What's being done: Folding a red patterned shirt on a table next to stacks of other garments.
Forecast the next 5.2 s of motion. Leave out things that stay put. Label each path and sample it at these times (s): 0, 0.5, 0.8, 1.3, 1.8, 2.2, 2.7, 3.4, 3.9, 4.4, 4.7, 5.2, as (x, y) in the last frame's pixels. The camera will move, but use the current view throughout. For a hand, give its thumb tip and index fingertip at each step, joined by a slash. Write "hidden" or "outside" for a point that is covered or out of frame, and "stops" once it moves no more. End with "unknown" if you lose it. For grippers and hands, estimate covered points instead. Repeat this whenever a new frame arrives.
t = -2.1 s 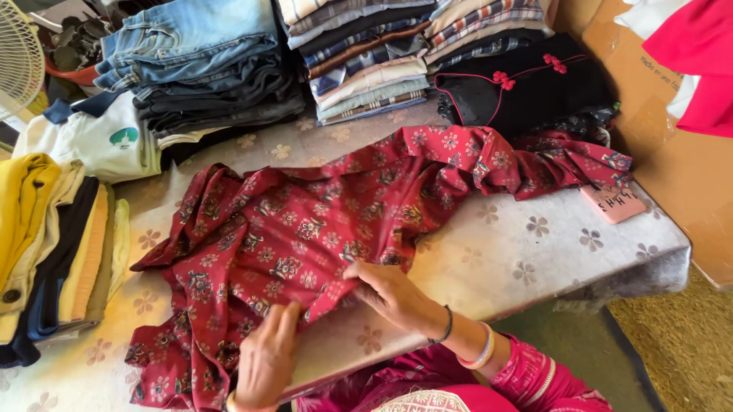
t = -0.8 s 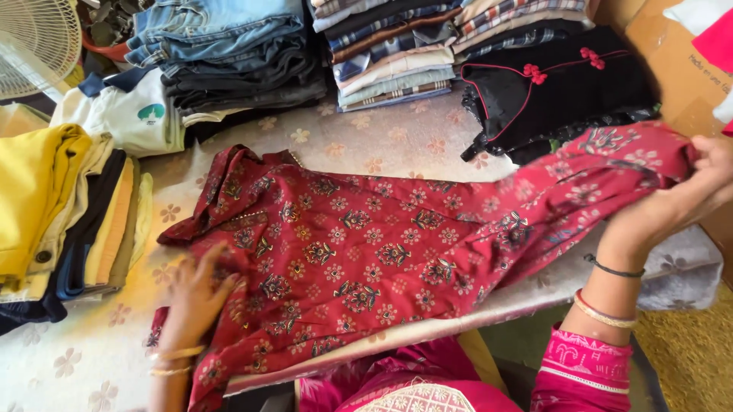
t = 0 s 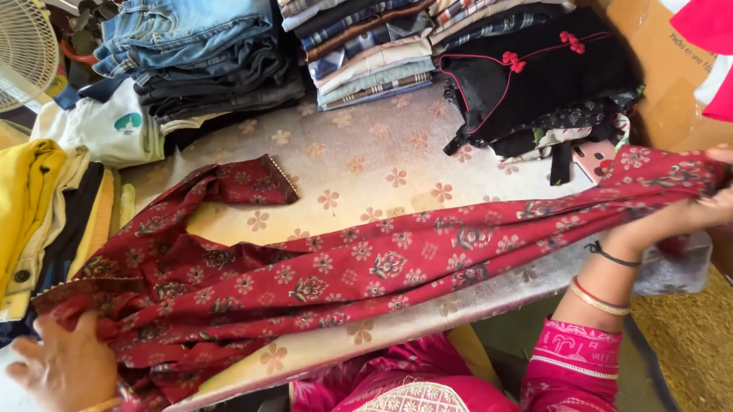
red floral patterned shirt: (344, 269) (356, 267) (361, 266) (361, 241) (358, 204) (354, 233) (342, 246) (339, 240) (325, 252) (338, 258) stops
left hand: (89, 344)/(91, 322) (258, 259)/(262, 227) (239, 239)/(240, 228) (194, 171)/(190, 165) (197, 132)/(196, 121) (209, 213)/(213, 197) (252, 201)/(251, 184) (225, 183)/(229, 187) (139, 251)/(135, 264) (302, 227)/(297, 207) (303, 225)/(299, 208) (293, 210)/(290, 205)
right hand: (705, 153)/(703, 156) outside (539, 212)/(552, 169) (615, 128)/(600, 105) (634, 32)/(628, 14) (674, 123)/(658, 117) (618, 122)/(616, 116) (570, 143)/(573, 122) (576, 150)/(573, 144) (547, 159)/(555, 133) (540, 164)/(538, 136) (549, 151)/(551, 140)

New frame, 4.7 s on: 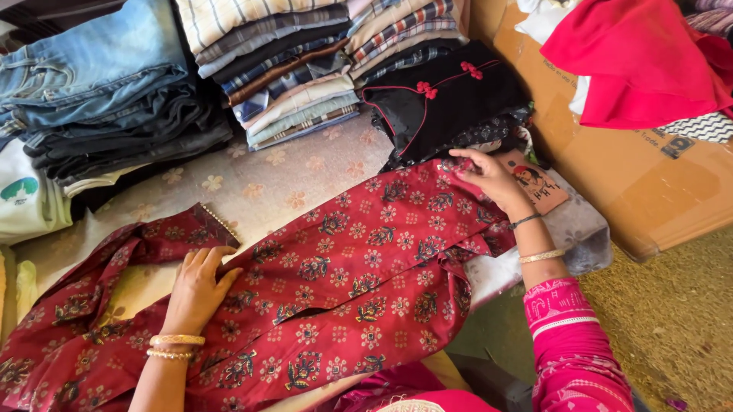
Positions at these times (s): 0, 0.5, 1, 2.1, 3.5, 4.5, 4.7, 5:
red floral patterned shirt: (281, 298) (278, 302) (277, 330) (300, 276) (321, 279) (329, 285) stops
left hand: (239, 270)/(232, 253) (225, 257)/(221, 251) (217, 323)/(222, 317) (262, 218)/(252, 212) (330, 265)/(326, 247) (327, 261)/(326, 250) (324, 257)/(324, 247) (322, 257)/(320, 247)
right hand: (458, 178)/(452, 153) (464, 164)/(463, 155) (652, 179)/(676, 180) (507, 148)/(522, 132) (533, 194)/(540, 186) (483, 199)/(474, 185) (492, 194)/(484, 187) (501, 198)/(500, 190)

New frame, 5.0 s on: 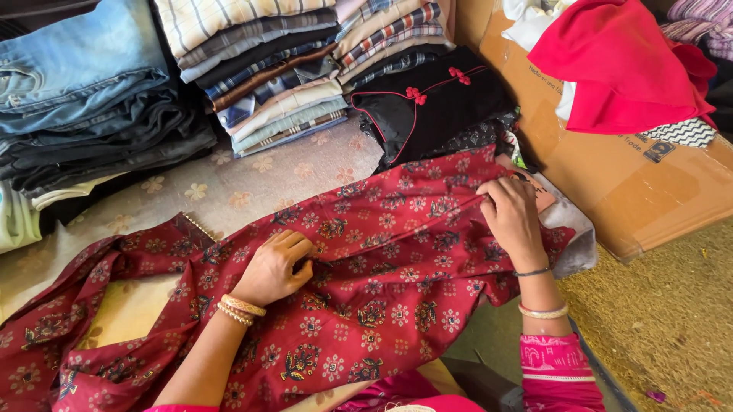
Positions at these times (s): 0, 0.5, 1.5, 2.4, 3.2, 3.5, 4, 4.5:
red floral patterned shirt: (315, 286) (297, 295) (290, 290) (289, 288) (296, 293) (289, 293) (293, 285) (304, 273)
left hand: (309, 262)/(307, 251) (271, 226)/(266, 224) (251, 220)/(246, 219) (236, 213)/(234, 210) (255, 225)/(248, 218) (259, 232)/(242, 229) (263, 218)/(251, 216) (344, 199)/(348, 184)
right hand: (484, 199)/(483, 192) (474, 177)/(476, 156) (483, 154)/(487, 159) (522, 149)/(517, 146) (487, 147)/(492, 143) (488, 178)/(501, 154) (531, 152)/(536, 138) (539, 148)/(538, 138)

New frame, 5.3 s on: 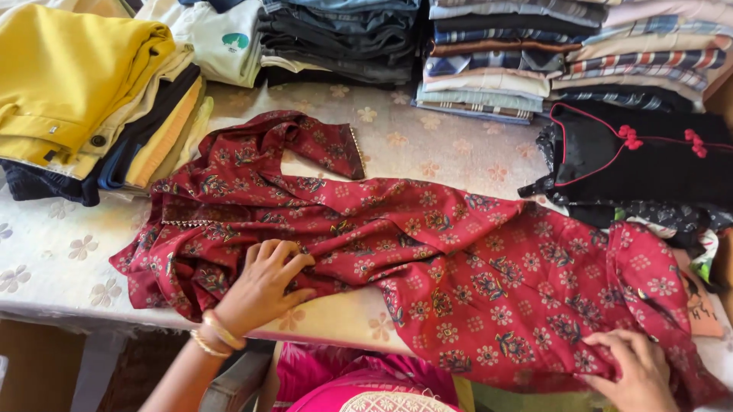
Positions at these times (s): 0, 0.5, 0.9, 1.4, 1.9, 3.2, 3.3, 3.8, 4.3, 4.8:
red floral patterned shirt: (407, 246) (399, 259) (397, 262) (394, 264) (395, 267) (390, 262) (391, 261) (391, 264) (392, 262) (391, 269)
left hand: (310, 292)/(308, 261) (352, 304)/(353, 297) (318, 212)/(320, 208) (302, 121)/(293, 113) (233, 188)/(225, 190) (204, 235)/(216, 205) (206, 230)/(214, 208) (205, 229)/(207, 206) (136, 208)/(144, 206) (169, 181)/(151, 172)

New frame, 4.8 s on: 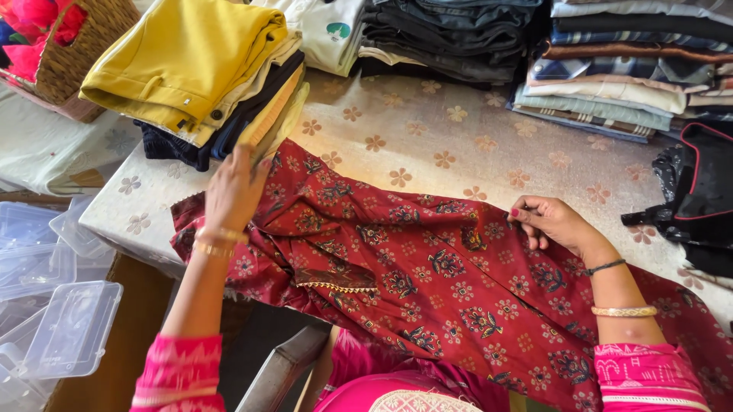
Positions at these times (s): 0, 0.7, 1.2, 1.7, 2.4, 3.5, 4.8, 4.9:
red floral patterned shirt: (464, 286) (466, 285) (463, 285) (467, 271) (472, 279) (473, 275) (471, 281) (470, 282)
left hand: (265, 163)/(251, 153) (268, 153)/(257, 126) (298, 166)/(302, 126) (278, 132)/(287, 114) (299, 216)/(306, 192) (270, 176)/(277, 172) (326, 204)/(332, 179) (314, 198)/(323, 179)
right hand: (516, 212)/(513, 223) (513, 216)/(508, 222) (501, 235)/(511, 217) (515, 209)/(526, 198) (487, 244)/(496, 235) (496, 233)/(506, 244) (496, 226)/(508, 218) (496, 225)/(508, 217)

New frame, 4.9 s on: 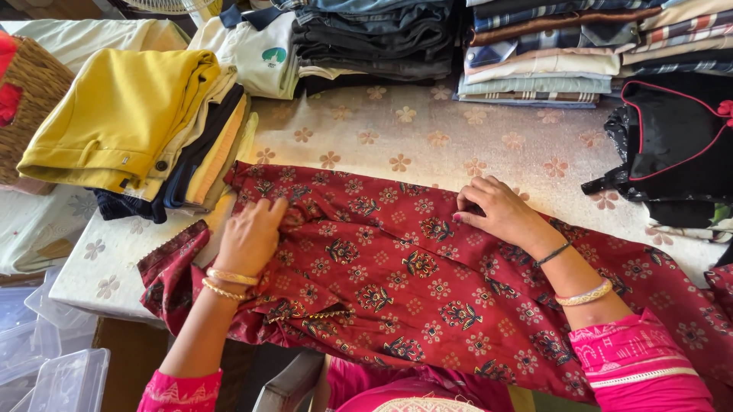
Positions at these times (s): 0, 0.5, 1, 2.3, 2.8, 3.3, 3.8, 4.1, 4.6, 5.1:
red floral patterned shirt: (441, 280) (438, 284) (438, 284) (449, 276) (446, 280) (452, 276) (413, 275) (404, 273) (396, 276) (429, 271)
left hand: (274, 229)/(279, 209) (261, 214)/(258, 214) (267, 194)/(259, 172) (363, 218)/(362, 180) (364, 215)/(361, 178) (367, 214)/(358, 179) (250, 276)/(227, 278) (266, 283)/(253, 266) (308, 230)/(301, 202) (262, 225)/(269, 204)
right hand: (456, 218)/(467, 208) (425, 262)/(429, 241) (430, 266)/(433, 260) (530, 221)/(536, 207) (665, 274)/(685, 269) (625, 273)/(634, 244) (523, 272)/(514, 243) (404, 291)/(393, 271) (369, 266)/(359, 231) (353, 299)/(332, 263)

